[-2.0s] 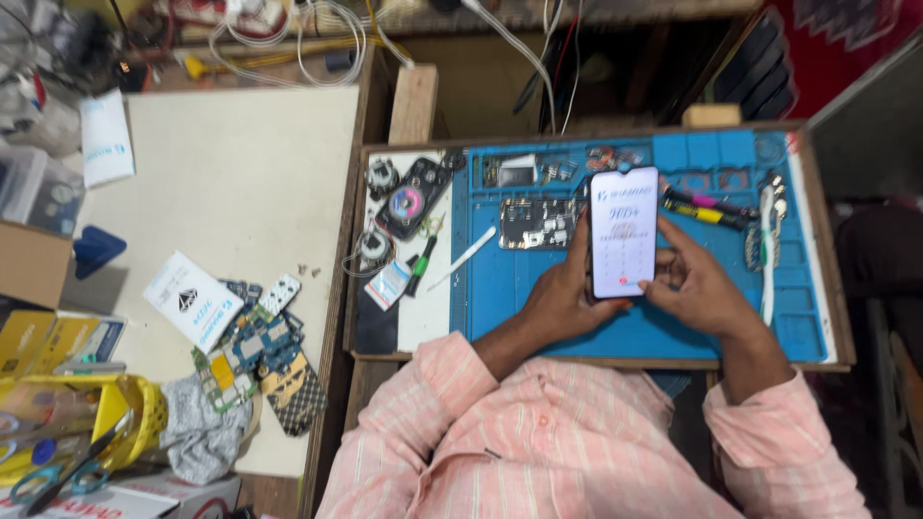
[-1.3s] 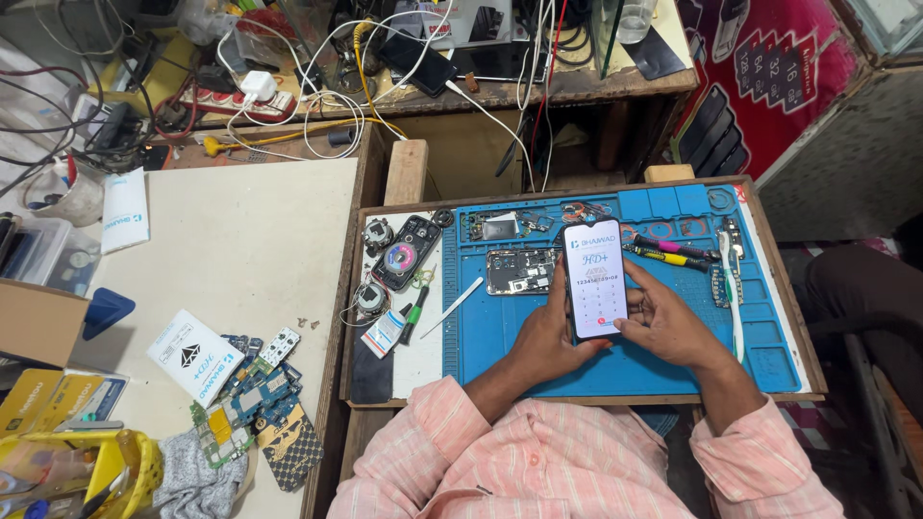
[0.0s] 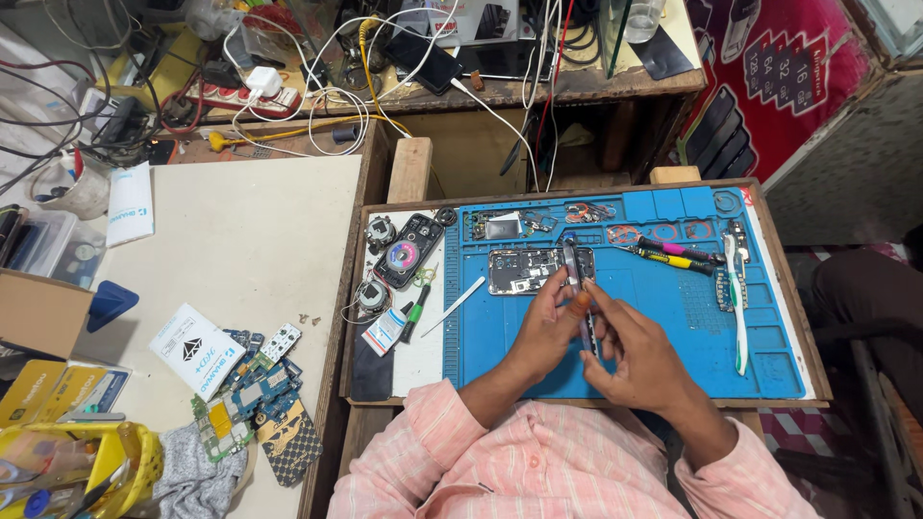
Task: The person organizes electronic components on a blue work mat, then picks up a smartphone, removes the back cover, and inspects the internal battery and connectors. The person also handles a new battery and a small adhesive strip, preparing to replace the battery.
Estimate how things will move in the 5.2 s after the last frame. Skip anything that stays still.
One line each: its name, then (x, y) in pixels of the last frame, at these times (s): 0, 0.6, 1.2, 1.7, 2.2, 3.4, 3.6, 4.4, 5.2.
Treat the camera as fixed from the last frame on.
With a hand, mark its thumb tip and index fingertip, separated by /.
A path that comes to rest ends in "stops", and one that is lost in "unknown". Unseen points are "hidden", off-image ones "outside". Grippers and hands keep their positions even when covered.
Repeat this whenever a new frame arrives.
smartphone chassis with battery: (578, 294) (568, 316) (575, 329) (581, 335) (591, 338) (547, 294) (537, 289) (533, 301) (532, 301)
left hand: (584, 297)/(585, 270) (524, 293)/(589, 276) (521, 290)/(610, 300) (537, 297)/(611, 319) (553, 300)/(618, 328) (496, 262)/(567, 262) (486, 260)/(557, 252) (475, 281)/(552, 267) (476, 283)/(552, 268)
right hand: (585, 360)/(587, 280) (560, 375)/(565, 300) (611, 317)/(618, 307) (605, 322)/(607, 311) (610, 326)/(617, 314) (588, 328)/(587, 315) (573, 337)/(570, 324) (592, 335)/(592, 325) (581, 342)/(586, 333)

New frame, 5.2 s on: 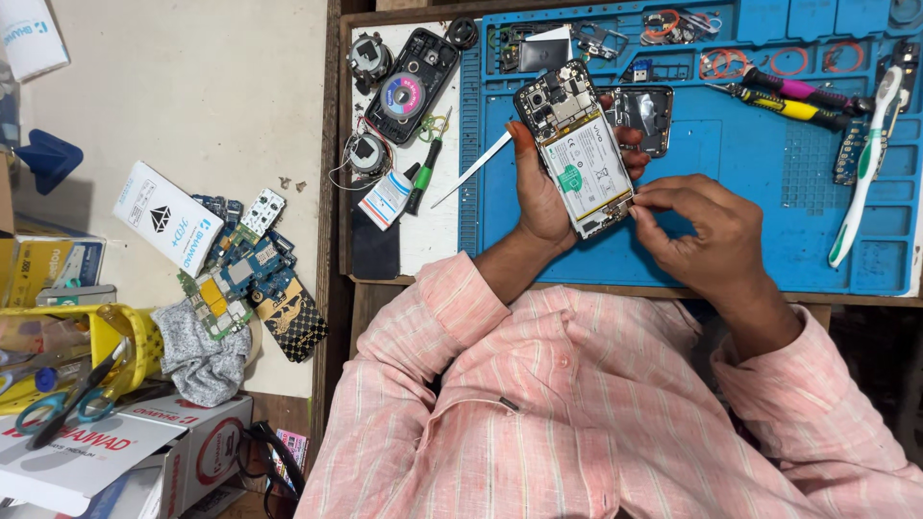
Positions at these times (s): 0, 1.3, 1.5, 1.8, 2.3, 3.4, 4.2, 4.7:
smartphone chassis with battery: (575, 150) (577, 150) (579, 151) (580, 149) (581, 148) (577, 148) (564, 176) (576, 169)
left hand: (502, 125)/(608, 104) (500, 127)/(607, 104) (502, 127)/(609, 106) (501, 125)/(610, 103) (501, 126)/(613, 101) (501, 138)/(602, 102) (497, 202)/(590, 143) (514, 187)/(595, 126)
right hand: (634, 206)/(643, 196) (643, 205)/(647, 198) (657, 197)/(662, 192) (645, 208)/(657, 191) (646, 209)/(660, 188) (636, 204)/(650, 178) (580, 254)/(620, 178) (590, 240)/(630, 169)

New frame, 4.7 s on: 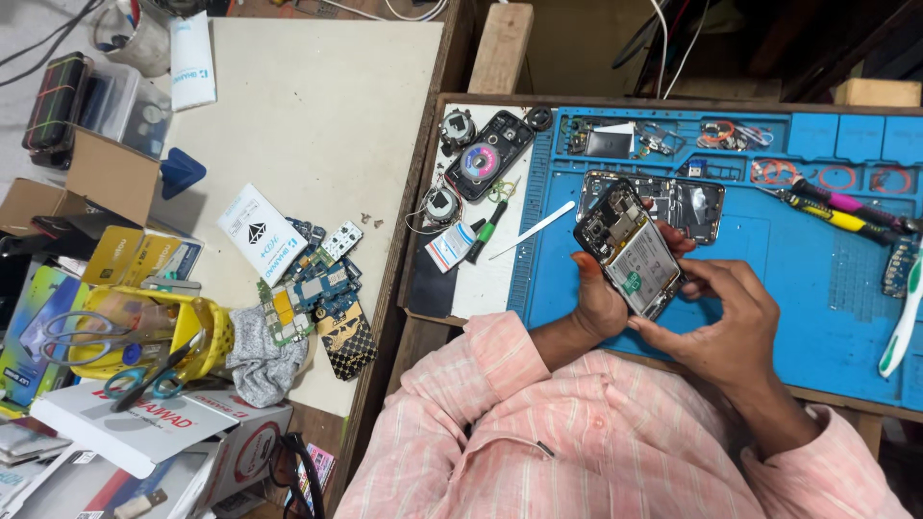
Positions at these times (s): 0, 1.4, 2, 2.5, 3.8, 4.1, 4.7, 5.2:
smartphone display panel: hidden hidden hidden hidden (597, 257) (599, 258) (615, 257) (626, 241)
smartphone chassis with battery: (629, 251) (641, 247) (636, 249) (628, 250) (633, 242) (635, 242) (651, 240) (769, 207)
left hand: (569, 259)/(650, 215) (581, 260)/(670, 219) (571, 262)/(656, 214) (557, 263)/(646, 219) (584, 259)/(645, 208) (580, 258)/(646, 203) (594, 256)/(649, 203) (568, 233)/(657, 207)
right hand: (636, 319)/(682, 259) (643, 314)/(694, 264) (641, 316)/(696, 262) (634, 321)/(694, 263) (651, 316)/(703, 268) (654, 316)/(703, 268) (687, 316)/(712, 268) (806, 309)/(792, 266)

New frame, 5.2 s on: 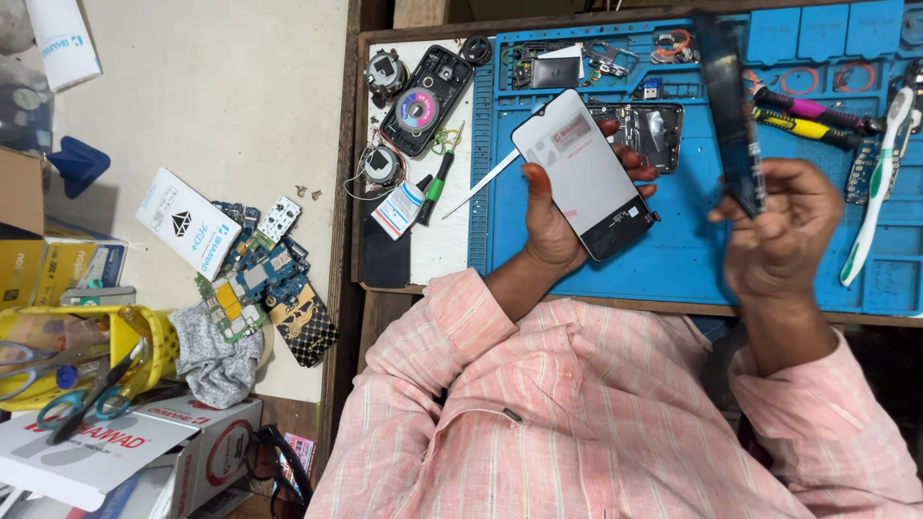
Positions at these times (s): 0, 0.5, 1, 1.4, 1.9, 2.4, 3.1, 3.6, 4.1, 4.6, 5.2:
smartphone display panel: (583, 174) (573, 156) (581, 153) (586, 155) (588, 155) (590, 159) (586, 155) (582, 157) (578, 159) (573, 155) (569, 161)
smartphone chassis with battery: (730, 115) (728, 144) (670, 168) (660, 177) stops
left hand: (520, 173)/(613, 132) (484, 137)/(612, 113) (490, 130)/(623, 109) (494, 124)/(627, 111) (506, 122)/(636, 113) (502, 128)/(638, 118) (530, 128)/(628, 110) (522, 132)/(621, 113) (503, 144)/(614, 115) (496, 143)/(601, 109) (485, 148)/(605, 116)
right hand: (771, 223)/(756, 178) (769, 221)/(819, 200) (700, 223)/(771, 207) (682, 229)/(759, 214) (676, 227)/(753, 215) (678, 227)/(735, 213) (660, 261)/(709, 218) (590, 280)/(618, 210) (579, 291)/(598, 221) (574, 299)/(575, 242) (592, 297)/(596, 272)

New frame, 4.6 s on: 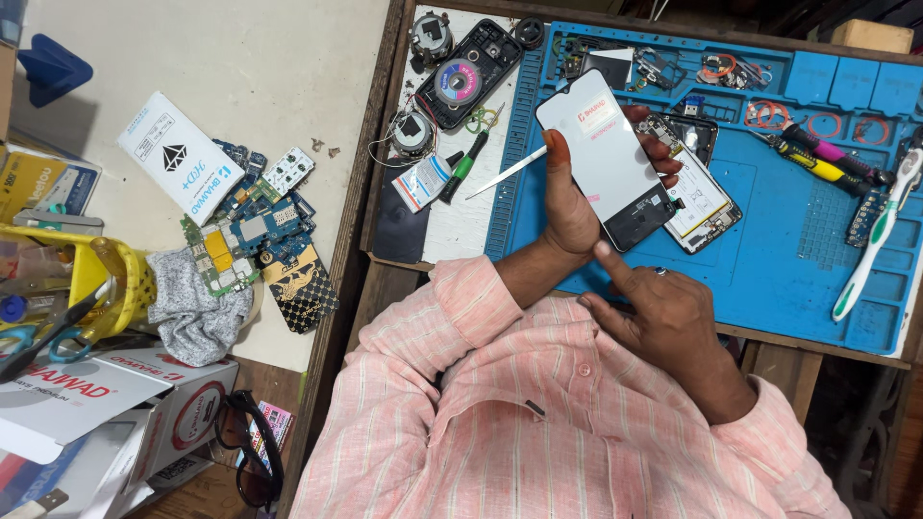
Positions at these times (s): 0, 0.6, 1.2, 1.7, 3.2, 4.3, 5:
smartphone display panel: (607, 160) (608, 164) (613, 168) (623, 179) (628, 187) (618, 180) (651, 212)
left hand: (536, 134)/(642, 121) (529, 135)/(649, 127) (543, 150)/(656, 135) (584, 157)/(661, 147) (590, 144)/(670, 159) (577, 151)/(660, 147) (667, 210)/(692, 172)
right hand: (581, 301)/(598, 245) (601, 301)/(614, 277) (600, 295)/(615, 258) (627, 278)/(650, 260) (636, 268)/(647, 262) (667, 270)/(714, 243) (627, 278)/(707, 220)

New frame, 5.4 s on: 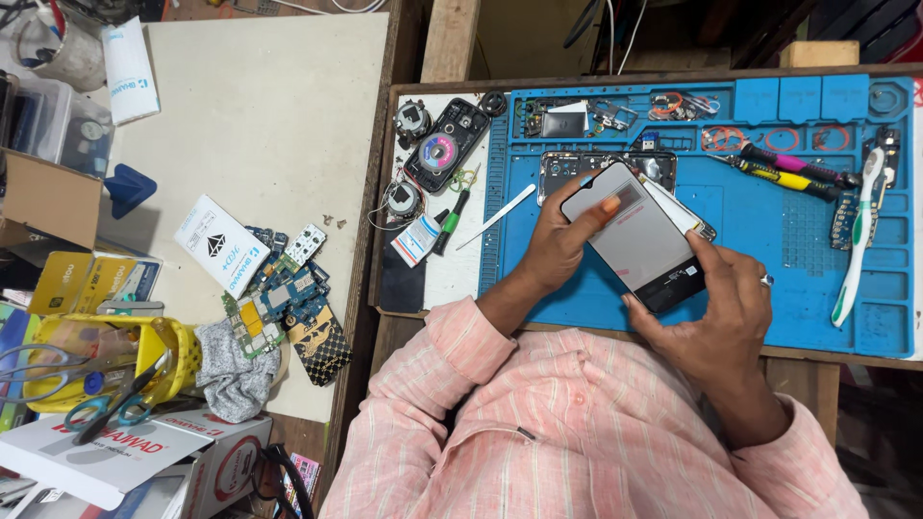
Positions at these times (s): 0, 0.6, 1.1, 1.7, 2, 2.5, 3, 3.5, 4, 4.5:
smartphone display panel: (635, 236) (634, 230) (630, 234) (750, 243) (801, 244) (776, 253) (760, 252) (775, 240) stops
smartphone chassis with battery: (668, 211) (668, 211) (668, 211) (668, 211) (661, 228) (643, 200) (540, 165) (563, 175) stops
left hand: (612, 203)/(625, 179) (602, 180)/(613, 177) (581, 170)/(584, 167) (650, 254)/(649, 177) (619, 266)/(684, 201) (615, 238)/(654, 185) (488, 153)/(567, 147) (514, 148)/(593, 149) (524, 154)/(601, 153) (525, 149)/(598, 148)
right hand: (632, 297)/(692, 235) (631, 291)/(687, 227) (624, 295)/(681, 229) (723, 313)/(797, 261) (768, 306)/(846, 272) (749, 315)/(826, 276) (743, 314)/(813, 285) (742, 300)/(825, 273) (745, 293)/(823, 265) (748, 290)/(827, 266)

